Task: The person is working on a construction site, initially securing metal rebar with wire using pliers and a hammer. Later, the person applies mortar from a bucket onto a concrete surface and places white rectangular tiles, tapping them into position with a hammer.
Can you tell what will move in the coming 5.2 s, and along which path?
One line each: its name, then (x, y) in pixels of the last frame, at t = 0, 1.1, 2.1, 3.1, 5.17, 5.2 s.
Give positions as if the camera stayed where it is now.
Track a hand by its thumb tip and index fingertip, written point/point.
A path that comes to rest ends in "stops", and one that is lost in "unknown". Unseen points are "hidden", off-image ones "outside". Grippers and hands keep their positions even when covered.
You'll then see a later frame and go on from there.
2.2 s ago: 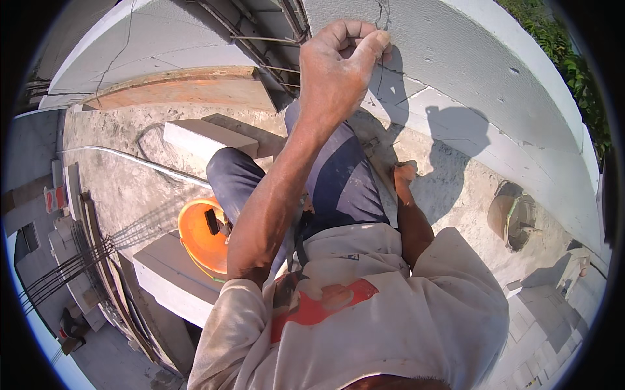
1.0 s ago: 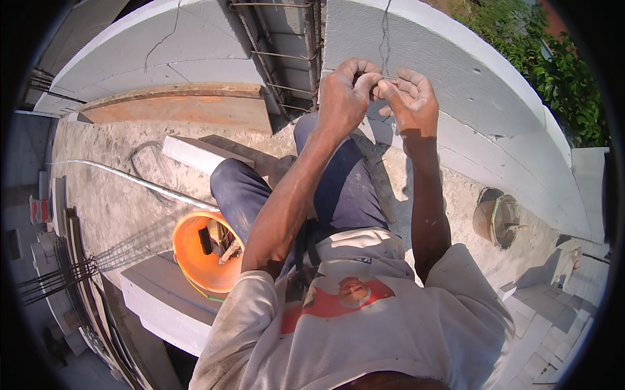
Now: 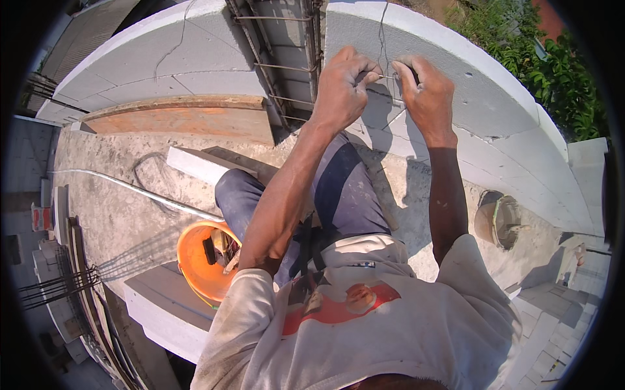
claw hammer with wooden handle: hidden hidden hidden (386, 199) (424, 109) (424, 108)
thin metal tie wire: (383, 47) (384, 51) (374, 51) (391, 51) (403, 31) (402, 31)
left hand: (371, 75)/(374, 71) (366, 80)/(373, 71) (361, 74)/(365, 73) (377, 79)/(369, 72) (394, 67)/(396, 58) (396, 68)/(396, 59)
right hand: (397, 73)/(399, 65) (388, 87)/(378, 95) (370, 90)/(358, 99) (378, 194)/(380, 186) (427, 144)/(420, 141) (428, 143)/(422, 140)

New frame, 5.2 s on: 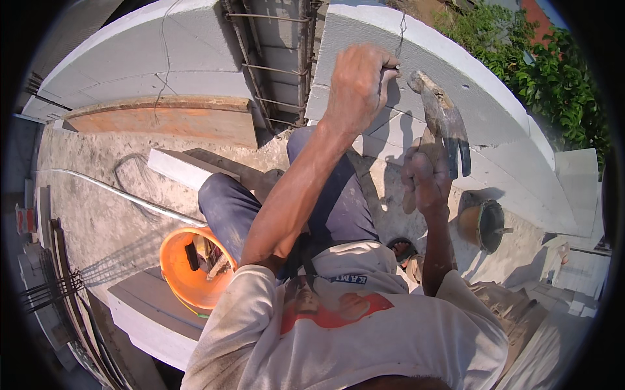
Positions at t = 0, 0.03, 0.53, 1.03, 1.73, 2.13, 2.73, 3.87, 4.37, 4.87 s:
claw hammer with wooden handle: (436, 132) (437, 131) (422, 128) (437, 133) (429, 136) (413, 132) (413, 127) (415, 130) (410, 136) (390, 213)
thin metal tie wire: (401, 37) (400, 37) (398, 37) (401, 38) (395, 49) stops
left hand: (390, 74)/(392, 65) (391, 75)/(393, 66) (386, 77)/(387, 69) (388, 79)/(387, 69) outside (385, 1)/outside (388, 2)/outside outside outside unknown
right hand: (420, 154)/(412, 150) (421, 153)/(413, 149) (409, 144)/(408, 159) (410, 151)/(410, 156) (416, 154)/(410, 160) (398, 155)/(402, 161) (400, 146)/(403, 159) (397, 152)/(399, 148) (390, 152)/(392, 159) (379, 230)/(388, 224)

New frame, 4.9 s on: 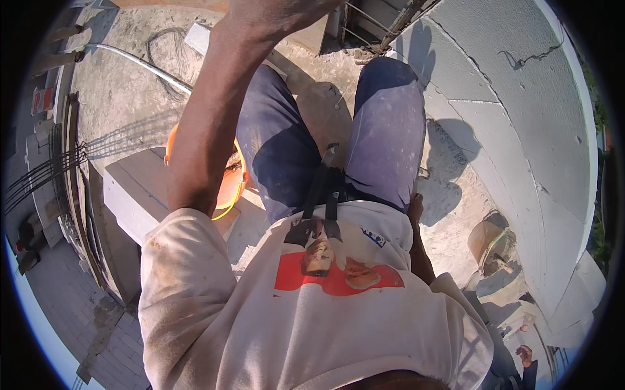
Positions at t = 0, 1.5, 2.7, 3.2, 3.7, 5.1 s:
claw hammer with wooden handle: (421, 180) (422, 194) (422, 194) (422, 194) (422, 194) hidden

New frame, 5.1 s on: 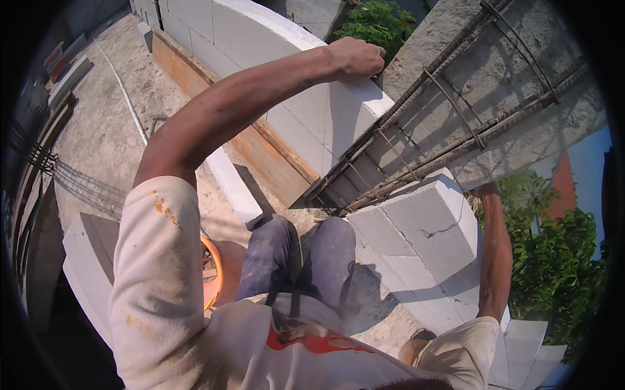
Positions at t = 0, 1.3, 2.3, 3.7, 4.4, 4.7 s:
thin metal tie wire: hidden (344, 101) (332, 112) (330, 117) (341, 115) (344, 112)
left hand: (368, 73)/(370, 71) (325, 118)/(326, 120) (312, 138)/(310, 137) (314, 136)/(317, 148) (323, 132)/(319, 138) (328, 134)/(319, 135)
right hand: (473, 171)/(471, 165) (403, 205)/(404, 194) (330, 139)/(327, 136) (332, 143)/(328, 138) (330, 146)/(334, 131) (317, 149)/(312, 138)

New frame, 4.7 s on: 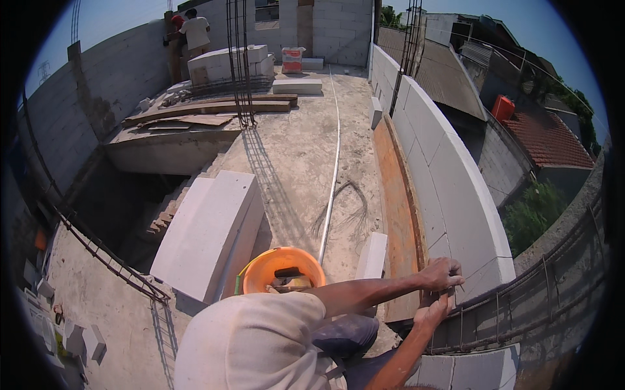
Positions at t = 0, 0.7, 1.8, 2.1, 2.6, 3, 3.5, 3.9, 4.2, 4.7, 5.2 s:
claw hammer with wooden handle: hidden hidden hidden hidden hidden outside outside outside outside (455, 308) (457, 306)
thin metal tie wire: (481, 267) (483, 265) (485, 265) (485, 265) (481, 264) (486, 251) (487, 246) (487, 255) (487, 259) stops
left hand: (460, 280)/(454, 278) (462, 272)/(456, 273) (459, 272)/(453, 271) (460, 276)/(456, 267) (459, 264)/(455, 261) (460, 250)/(460, 248) (460, 248)/(460, 246) (460, 260)/(461, 258) stops
right hand: (446, 286)/(447, 278) (462, 283)/(462, 283) (472, 277)/(468, 272) (474, 273)/(469, 269) (446, 310)/(443, 308) outside outside outside outside (434, 317)/(447, 312) (440, 311)/(451, 308)

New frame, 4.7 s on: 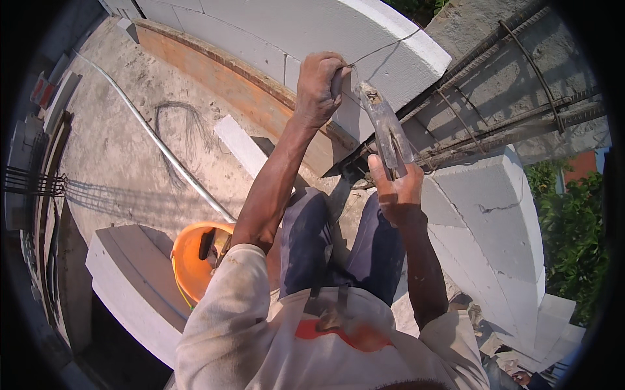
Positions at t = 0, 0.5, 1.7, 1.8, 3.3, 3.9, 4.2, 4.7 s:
claw hammer with wooden handle: (388, 136) (387, 132) (351, 103) (352, 105) (328, 93) (327, 107) (340, 106) (334, 108)
left hand: (347, 71)/(343, 65) (344, 68)/(337, 65) (345, 80)/(336, 65) (345, 79)/(336, 65) (440, 5)/(427, 5) (445, 7)/(433, 7) stops
right hand: (371, 165)/(380, 145) (371, 154)/(381, 137) (359, 130)/(370, 118) (363, 140)/(373, 127) (336, 130)/(351, 114) (335, 138)/(351, 122) (343, 130)/(358, 122) (345, 130)/(358, 122)

